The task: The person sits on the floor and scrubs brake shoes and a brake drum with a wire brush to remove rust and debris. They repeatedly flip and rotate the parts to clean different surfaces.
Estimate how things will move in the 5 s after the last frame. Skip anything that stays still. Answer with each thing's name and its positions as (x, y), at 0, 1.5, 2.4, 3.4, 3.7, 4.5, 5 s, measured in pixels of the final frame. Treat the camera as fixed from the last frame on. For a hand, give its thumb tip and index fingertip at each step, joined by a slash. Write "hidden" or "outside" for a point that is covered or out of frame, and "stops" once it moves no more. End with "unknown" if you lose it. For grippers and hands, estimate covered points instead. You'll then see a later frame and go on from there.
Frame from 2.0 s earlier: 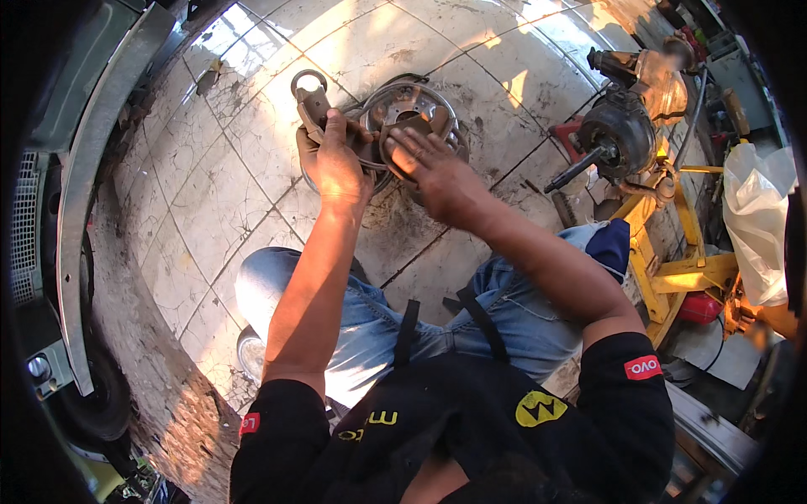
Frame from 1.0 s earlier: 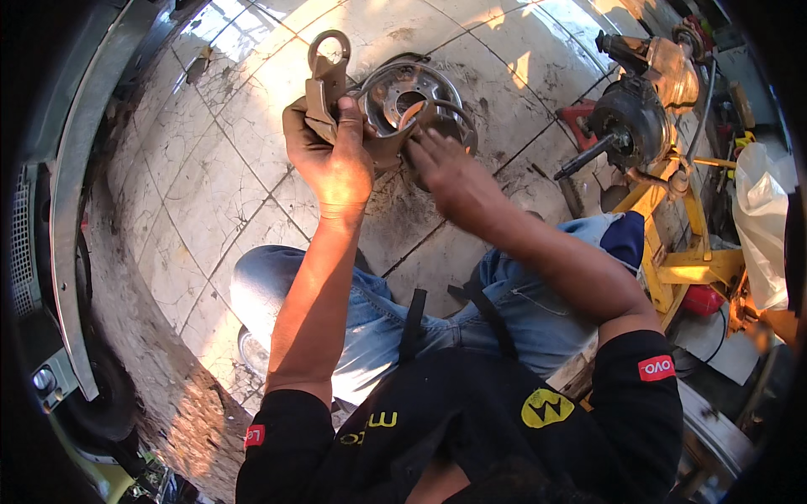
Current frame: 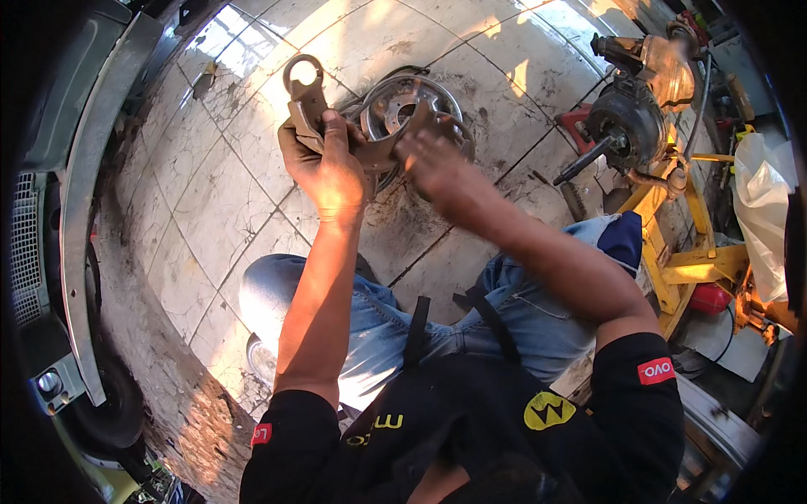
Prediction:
curved metal brake shoe with ring end: (375, 154) (365, 155) (363, 155) stops
piece of brown sandpaper: (436, 132) (435, 112) (434, 133) (427, 128) (419, 133) (426, 132) (439, 140)
left hand: (328, 112)/(321, 116) (311, 116)/(310, 120) (311, 115)/(307, 119) (304, 115)/(303, 121) (305, 115)/(304, 121) (305, 116)/(302, 119) (312, 113)/(303, 118)
right hand: (425, 164)/(413, 133) (426, 151)/(401, 117) (419, 178)/(400, 140) (423, 165)/(397, 130) (420, 164)/(393, 137) (429, 167)/(403, 137) (423, 168)/(407, 132)

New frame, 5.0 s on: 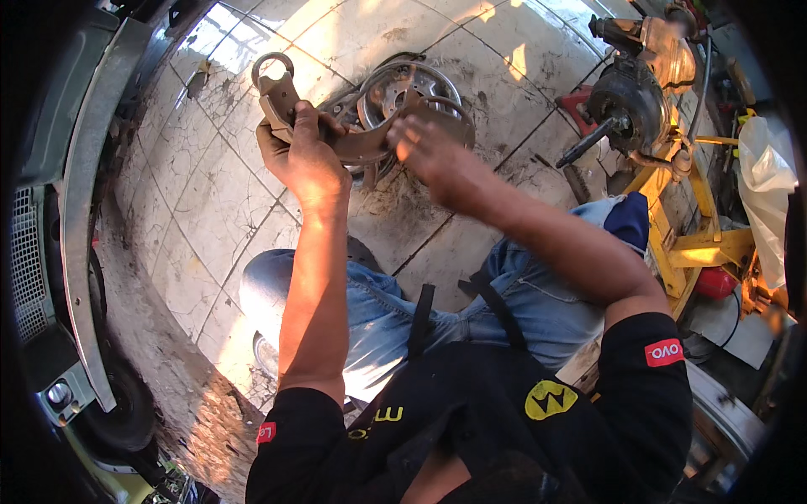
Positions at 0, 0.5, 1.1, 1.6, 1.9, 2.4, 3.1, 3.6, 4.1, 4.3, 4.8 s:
curved metal brake shoe with ring end: (356, 145) (358, 143) (348, 140) (359, 142) (357, 144) (361, 145) (369, 131) (372, 140) (365, 139) (362, 143) (376, 141)
piece of brown sandpaper: (438, 125) (424, 133) (409, 108) (444, 75) (425, 72) (439, 82) (403, 107) (419, 114) (384, 137) (393, 128) (414, 111)
left hand: (305, 103)/(296, 108) (308, 105)/(297, 110) (305, 106)/(296, 111) (310, 106)/(299, 111) (308, 109)/(298, 109) (308, 109)/(300, 111) (332, 100)/(323, 103) (305, 91)/(338, 94) (295, 95)/(335, 92) (291, 97)/(340, 96) (298, 95)/(340, 92)
right hand: (423, 153)/(405, 117) (425, 155)/(399, 124) (426, 140)/(390, 112) (437, 122)/(414, 91) (428, 124)/(395, 93) (435, 114)/(413, 82) (429, 139)/(404, 100) (426, 145)/(407, 108) (410, 178)/(380, 136) (412, 171)/(380, 128) (419, 148)/(390, 110)

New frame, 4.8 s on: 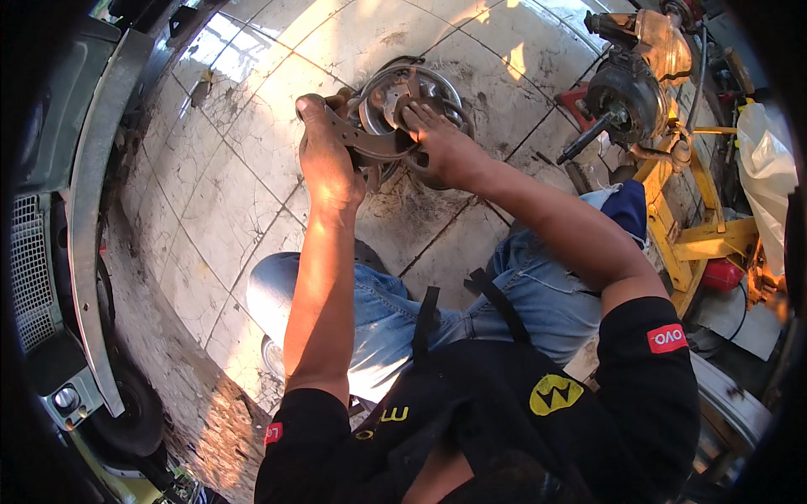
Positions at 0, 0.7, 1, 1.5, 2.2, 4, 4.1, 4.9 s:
curved metal brake shoe with ring end: (372, 145) (351, 144) (349, 146) (365, 149) (354, 152) (387, 155) (387, 154) (375, 160)
piece of brown sandpaper: (409, 115) (363, 134) (363, 138) (407, 112) (379, 129) (437, 97) (427, 96) (431, 96)
left hand: (295, 105)/(336, 100) (293, 111)/(328, 105) (298, 109)/(333, 106) (288, 105)/(328, 106) (269, 115)/(310, 118) (293, 105)/(341, 115) (294, 104)/(340, 113) (275, 113)/(319, 114)
right hand: (415, 150)/(385, 115) (403, 161)/(368, 126) (399, 172)/(375, 128) (414, 148)/(397, 116) (414, 148)/(384, 114) (441, 130)/(417, 93) (440, 131)/(416, 95) (439, 125)/(412, 94)

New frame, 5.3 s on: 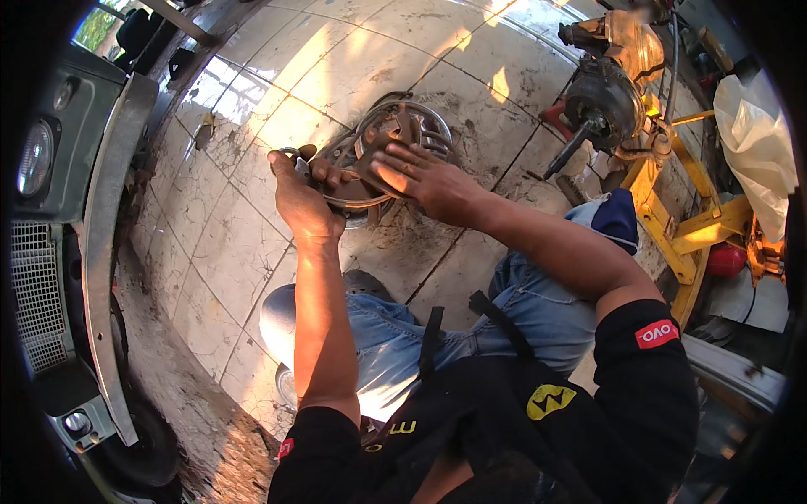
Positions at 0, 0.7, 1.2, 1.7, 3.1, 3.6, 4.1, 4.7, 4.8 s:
curved metal brake shoe with ring end: (357, 193) (373, 189) (369, 194) (365, 185) (365, 189) (354, 190) (366, 188) (381, 187) (369, 189)
piece of brown sandpaper: (377, 161) (414, 125) (392, 158) (396, 130) (408, 139) (374, 162) (406, 131) (431, 124) (394, 132)
left hand: (271, 157)/(312, 152) (277, 151)/(321, 147) (292, 146)/(332, 148) (271, 154)/(312, 148) (272, 153)/(314, 149) (265, 160)/(306, 153) stops
right hand: (421, 171)/(391, 146) (437, 157)/(406, 139) (420, 166)/(392, 145) (425, 162)/(395, 139) (429, 165)/(399, 143) (414, 184)/(391, 158) (426, 166)/(396, 137) (441, 152)/(416, 129) (429, 157)/(398, 135)

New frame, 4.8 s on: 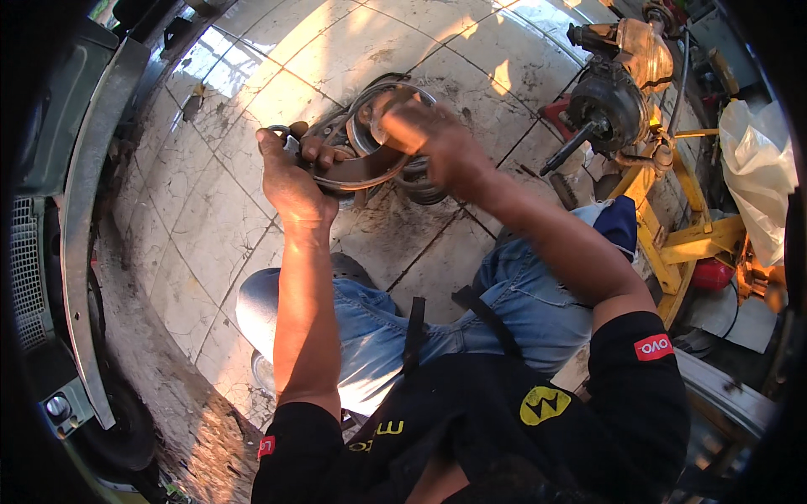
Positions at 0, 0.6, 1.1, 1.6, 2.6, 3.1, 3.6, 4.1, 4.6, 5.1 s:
curved metal brake shoe with ring end: (362, 170) (365, 168) (364, 167) (372, 159) (417, 97) (382, 107) (396, 128) (378, 124) (392, 115) (398, 122)
piece of brown sandpaper: (392, 112) (406, 102) (417, 106) (444, 100) (490, 48) (486, 39) (420, 90) (411, 76) (447, 89) (421, 89)
left hand: (258, 136)/(302, 129) (255, 136)/(299, 128) (258, 133)/(301, 126) (249, 133)/(299, 125) (398, 151)/(418, 134) (386, 155)/(392, 156) (403, 164)/(400, 156) (393, 160)/(388, 139) stops
right hand: (427, 142)/(397, 116) (438, 139)/(411, 110) (437, 148)/(403, 124) (456, 114)/(444, 105) (512, 55)/(486, 50) (484, 68)/(475, 54) (446, 124)/(417, 92) (454, 109)/(423, 73) (455, 119)/(432, 91) (438, 122)/(416, 97)

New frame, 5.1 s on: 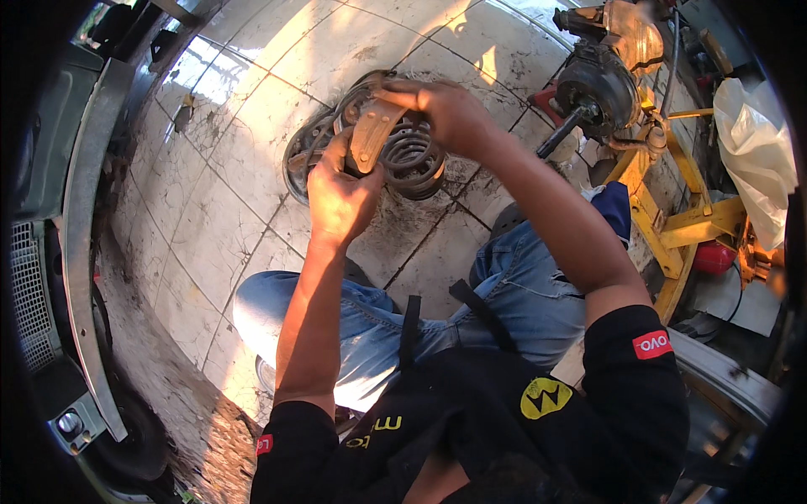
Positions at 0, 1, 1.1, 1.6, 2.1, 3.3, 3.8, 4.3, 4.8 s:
piece of brown sandpaper: (398, 88) (412, 105) (423, 107) (387, 132) (392, 129) (423, 106) (410, 113) (396, 117) (390, 129)
left hand: (378, 164)/(365, 138) (341, 136)/(368, 148) (338, 135)/(367, 148) (346, 134)/(375, 151) (339, 134)/(372, 147) (343, 129)/(370, 133) stops
right hand: (417, 120)/(394, 96) (412, 141)/(388, 118) (420, 142)/(395, 115) (403, 160)/(383, 129) (394, 169)/(380, 130) (413, 146)/(394, 111) (409, 152)/(392, 119) (398, 165)/(388, 126) (390, 169)/(376, 133)

